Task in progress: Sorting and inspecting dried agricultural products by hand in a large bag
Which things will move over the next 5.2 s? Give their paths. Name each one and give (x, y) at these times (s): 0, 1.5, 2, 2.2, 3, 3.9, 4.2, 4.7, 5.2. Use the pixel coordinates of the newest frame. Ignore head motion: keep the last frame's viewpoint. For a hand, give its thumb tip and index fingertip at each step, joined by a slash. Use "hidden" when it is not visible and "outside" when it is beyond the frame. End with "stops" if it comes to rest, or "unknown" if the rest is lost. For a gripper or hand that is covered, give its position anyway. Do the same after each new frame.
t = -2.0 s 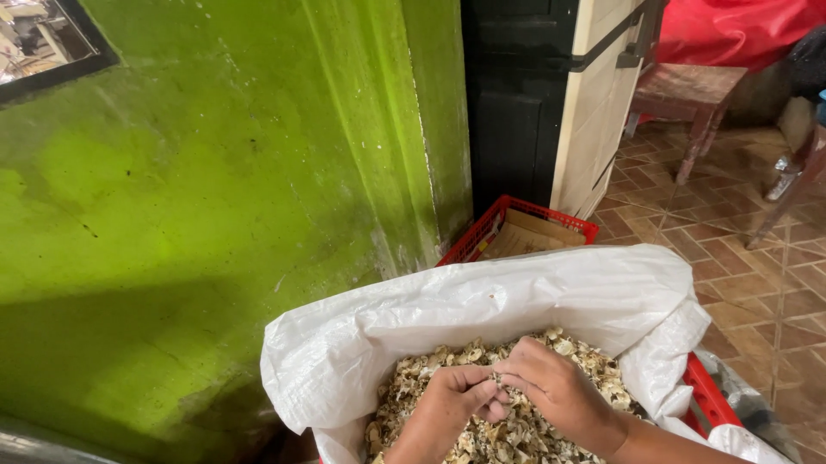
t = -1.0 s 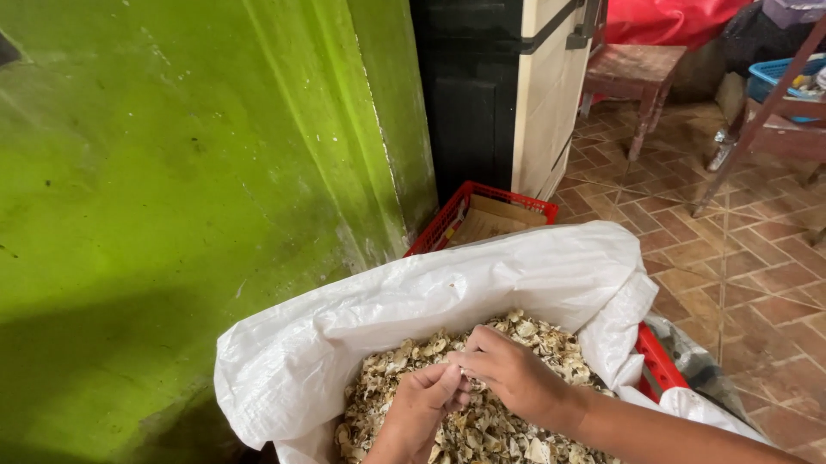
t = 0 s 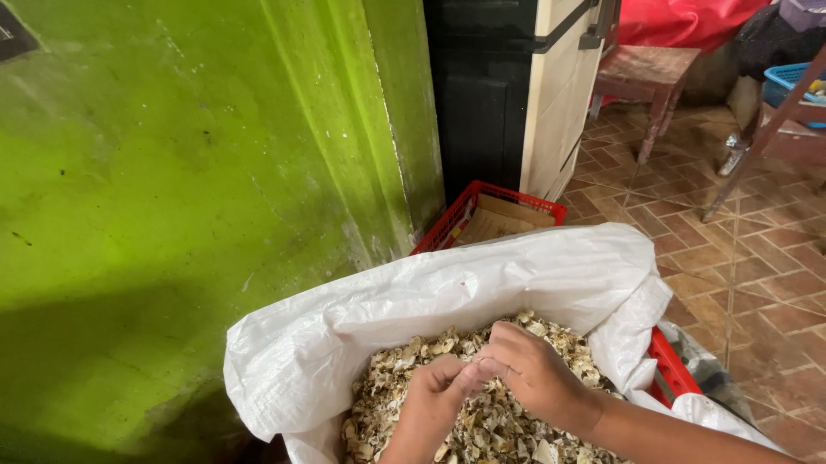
small dried beige piece: hidden (489, 429) (478, 367) (473, 371) (483, 368) hidden hidden hidden hidden
handful of dried beige pieces: hidden hidden hidden hidden hidden hidden (474, 398) (480, 369) hidden
left hand: (481, 364)/(478, 390) (456, 370)/(454, 380) (465, 374)/(470, 372) (463, 365)/(459, 390) (486, 381)/(486, 357) (453, 360)/(448, 382) (458, 374)/(465, 376) (450, 359)/(462, 357) (441, 363)/(458, 358)
right hand: (481, 359)/(481, 373) (484, 431)/(483, 439) (486, 379)/(463, 370) (479, 369)/(461, 373) (482, 361)/(477, 380) outside (486, 403)/(493, 416) (484, 381)/(497, 390) (487, 405)/(483, 410)

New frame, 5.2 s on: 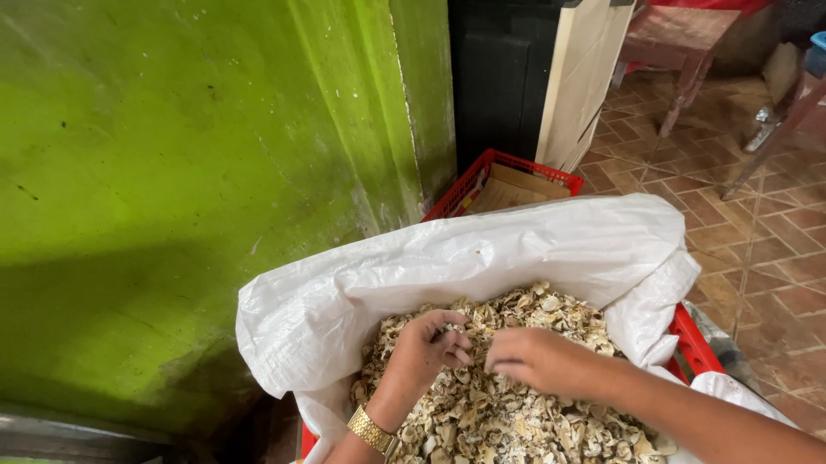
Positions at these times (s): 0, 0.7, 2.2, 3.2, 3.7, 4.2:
left hand: (451, 331)/(469, 327) (460, 325)/(468, 339) (471, 340)/(470, 360) (489, 342)/(499, 354) (488, 345)/(493, 366) (487, 331)/(486, 370)
right hand: (496, 375)/(491, 379) (501, 384)/(514, 382) (487, 357)/(476, 325) (495, 341)/(491, 346) (499, 333)/(492, 340) (484, 368)/(483, 353)

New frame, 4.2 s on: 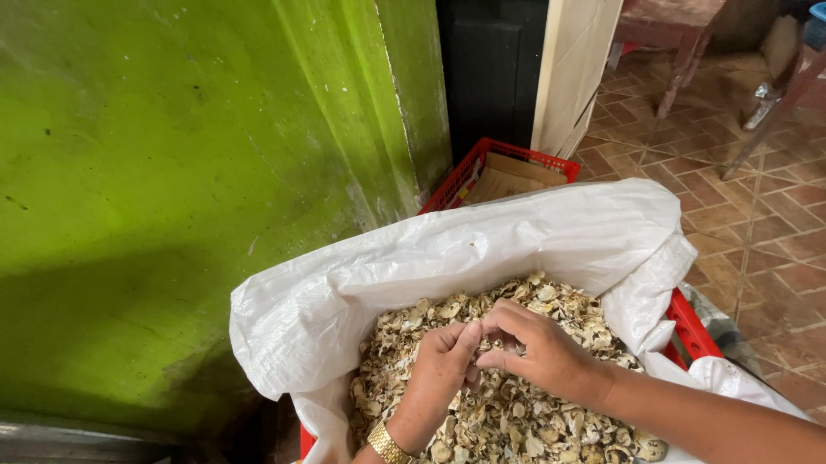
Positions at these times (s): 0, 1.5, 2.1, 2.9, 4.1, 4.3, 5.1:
left hand: (481, 324)/(481, 363) (487, 338)/(488, 356) (477, 332)/(482, 350) outside (502, 331)/(509, 347) (495, 324)/(502, 343) (493, 327)/(497, 336)
right hand: (479, 360)/(478, 345) (488, 356)/(502, 349) (496, 337)/(514, 353) (545, 410)/(547, 400) (494, 350)/(484, 345) (501, 342)/(487, 333) (494, 345)/(474, 322)

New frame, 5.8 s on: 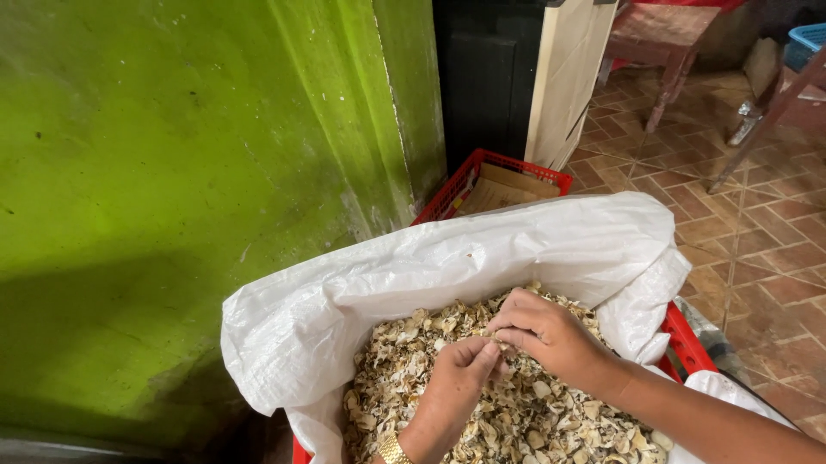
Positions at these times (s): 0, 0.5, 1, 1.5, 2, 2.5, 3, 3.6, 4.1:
left hand: (495, 348)/(509, 367) (499, 345)/(499, 355) (502, 338)/(494, 333) (489, 329)/(485, 337) (503, 337)/(493, 349) (496, 336)/(492, 316) (477, 327)/(486, 342) (511, 346)/(508, 369) (486, 333)/(491, 335)
right hand: (498, 334)/(484, 329) (499, 335)/(477, 333) (503, 326)/(484, 307) (503, 340)/(485, 309) (498, 331)/(497, 337) (507, 331)/(492, 323) (499, 338)/(494, 342) (504, 331)/(520, 346) (497, 335)/(491, 353)

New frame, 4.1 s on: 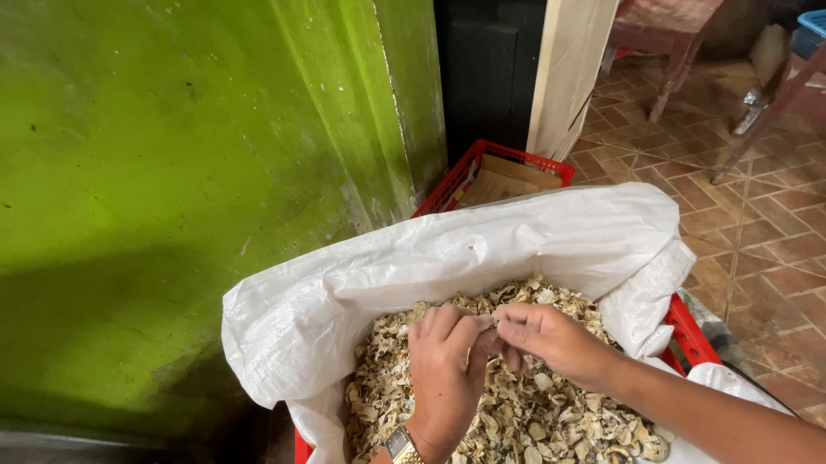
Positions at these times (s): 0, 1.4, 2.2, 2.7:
handful of dried beige pieces: hidden hidden (507, 349) (517, 329)
left hand: (485, 329)/(489, 331) (469, 334)/(481, 321) (462, 327)/(475, 323) (459, 328)/(484, 324)
right hand: (495, 330)/(490, 349) (513, 461)/(494, 438) (517, 358)/(487, 343) (525, 346)/(485, 330)

